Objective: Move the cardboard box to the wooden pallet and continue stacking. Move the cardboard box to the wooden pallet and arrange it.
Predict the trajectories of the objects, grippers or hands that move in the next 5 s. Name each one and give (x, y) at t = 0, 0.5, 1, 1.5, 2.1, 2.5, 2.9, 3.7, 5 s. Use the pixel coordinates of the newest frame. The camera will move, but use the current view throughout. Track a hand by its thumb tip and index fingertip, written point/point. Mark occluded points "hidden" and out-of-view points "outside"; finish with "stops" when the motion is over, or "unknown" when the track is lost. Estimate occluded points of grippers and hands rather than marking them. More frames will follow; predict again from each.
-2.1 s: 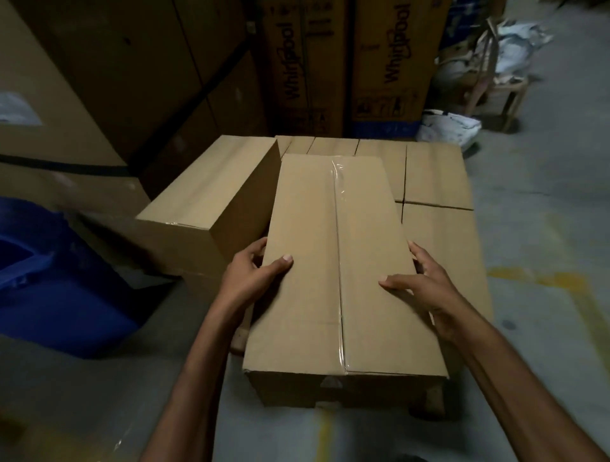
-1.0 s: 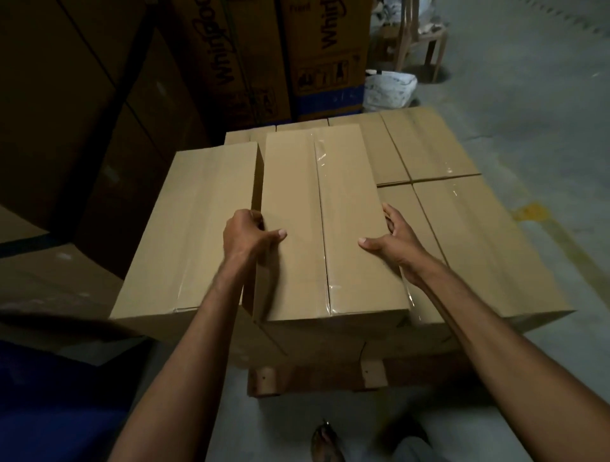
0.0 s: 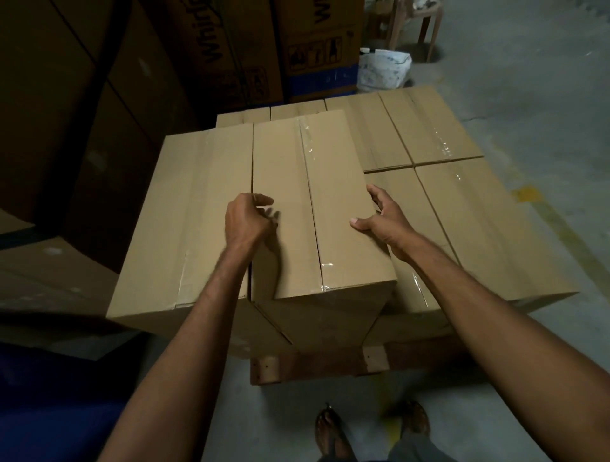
left hand: (275, 218)/(269, 201) (275, 240)/(261, 211) (260, 318)/(266, 240) (258, 305)/(266, 239) (300, 283)/(285, 232) (435, 315)/(432, 284) outside outside outside
right hand: (354, 224)/(368, 188) (353, 218)/(367, 187) (332, 238)/(345, 211) (328, 237)/(338, 209) (355, 260)/(358, 234) (478, 322)/(477, 301) outside outside outside

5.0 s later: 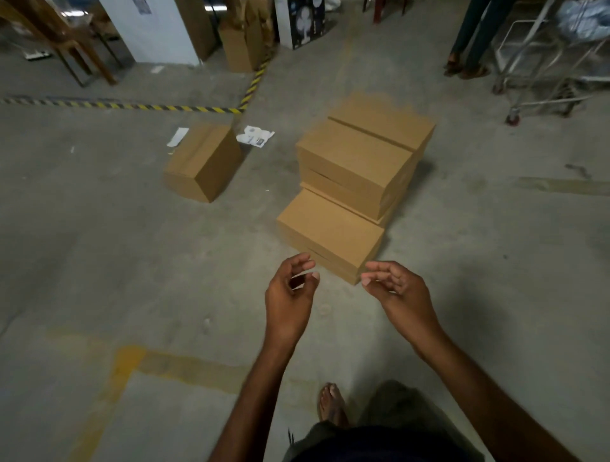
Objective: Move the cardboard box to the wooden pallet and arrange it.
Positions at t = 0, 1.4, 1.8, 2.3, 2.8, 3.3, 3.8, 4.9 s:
taped brown cardboard box: (353, 167) (353, 167) (348, 160) (347, 159) (337, 128) (306, 36) (316, 114) (333, 179)
left hand: (314, 275)/(310, 257) (350, 153)/(344, 150) (362, 163)/(350, 169) (341, 145)/(336, 155) (314, 100)/(311, 101) (285, 34)/(273, 54) (285, 95)/(300, 97) (294, 151)/(300, 161)
right hand: (364, 282)/(366, 267) (383, 147)/(387, 144) (389, 147)/(395, 140) (373, 135)/(380, 133) (360, 95)/(368, 95) (347, 45)/(356, 39) (335, 62)/(342, 61) (319, 109)/(327, 121)

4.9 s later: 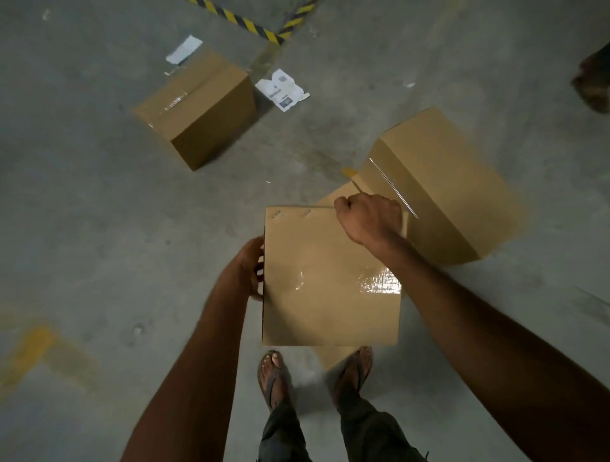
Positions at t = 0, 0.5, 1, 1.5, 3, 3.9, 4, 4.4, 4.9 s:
taped brown cardboard box: (332, 276) (353, 282) (364, 288) (333, 267) outside hidden hidden hidden hidden
left hand: (275, 243)/(281, 258) (285, 283)/(300, 290) (295, 279)/(310, 291) (258, 242)/(279, 251) unknown
right hand: (346, 195)/(354, 211) (382, 219)/(383, 226) (361, 208)/(385, 232) (373, 209)/(363, 229) unknown

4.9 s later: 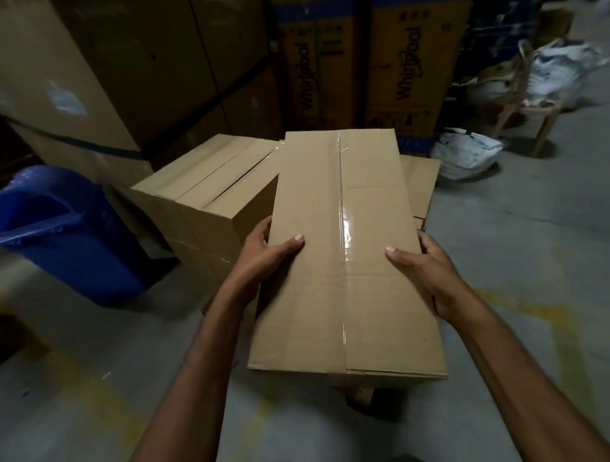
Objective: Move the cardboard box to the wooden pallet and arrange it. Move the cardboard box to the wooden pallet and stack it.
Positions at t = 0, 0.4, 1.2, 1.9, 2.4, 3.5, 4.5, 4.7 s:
taped brown cardboard box: (345, 250) (312, 204) (280, 172) (276, 175) (274, 175) (254, 175) (280, 201) (280, 201)
left hand: (304, 240)/(286, 217) (293, 200)/(287, 193) (280, 172)/(274, 168) (275, 181)/(270, 176) (267, 187)/(270, 180) (235, 221)/(255, 200) (408, 351)/(424, 327) (512, 431)/(536, 402)
right hand: (387, 251)/(395, 231) (355, 209)/(366, 201) (317, 188)/(327, 183) (313, 197)/(325, 192) (309, 194)/(332, 187) (283, 206)/(299, 200) (434, 415)/(446, 400) outside

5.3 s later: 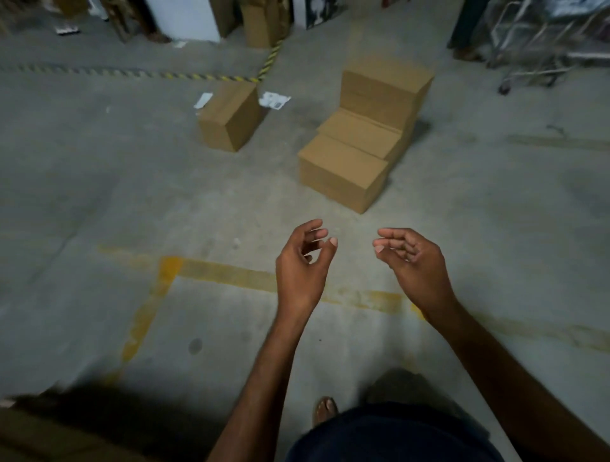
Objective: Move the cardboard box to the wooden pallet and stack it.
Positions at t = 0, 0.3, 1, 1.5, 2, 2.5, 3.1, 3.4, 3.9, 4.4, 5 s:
taped brown cardboard box: (384, 92) (384, 92) (384, 92) (384, 92) (384, 92) (382, 87) (384, 85) (377, 88) (372, 107) (386, 103) (376, 94)
left hand: (332, 235)/(323, 220) (353, 163)/(349, 156) (362, 79)/(360, 74) (384, 39)/(383, 35) (405, 54)/(402, 54) (406, 73)/(399, 84) (382, 50)/(374, 54) (365, 37)/(363, 42) (341, 73)/(341, 80) (360, 93)/(366, 101) (363, 66)/(359, 80)
right hand: (379, 243)/(381, 230) (399, 174)/(401, 165) (394, 75)/(395, 67) (412, 37)/(413, 31) (422, 53)/(421, 49) (412, 70)/(420, 63) (404, 47)/(408, 48) (391, 36)/(396, 44) (383, 37)/(388, 45) (376, 46)/(379, 61) (382, 29)/(382, 48)

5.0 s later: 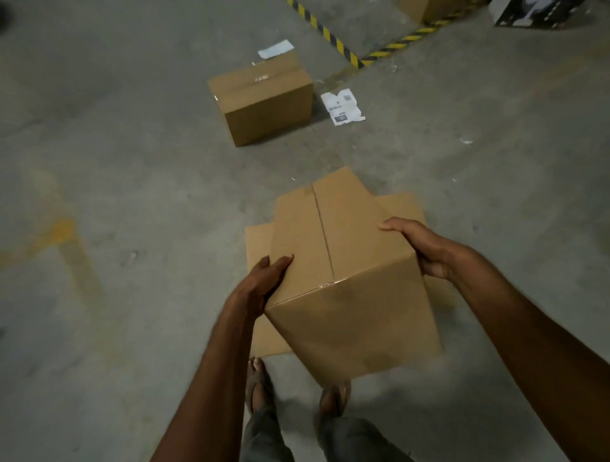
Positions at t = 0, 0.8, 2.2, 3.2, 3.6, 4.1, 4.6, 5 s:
taped brown cardboard box: (345, 271) (115, 300) outside outside outside outside outside outside
left hand: (290, 253)/(284, 260) outside unknown
right hand: (375, 222)/(371, 241) (90, 414)/(124, 341) unknown

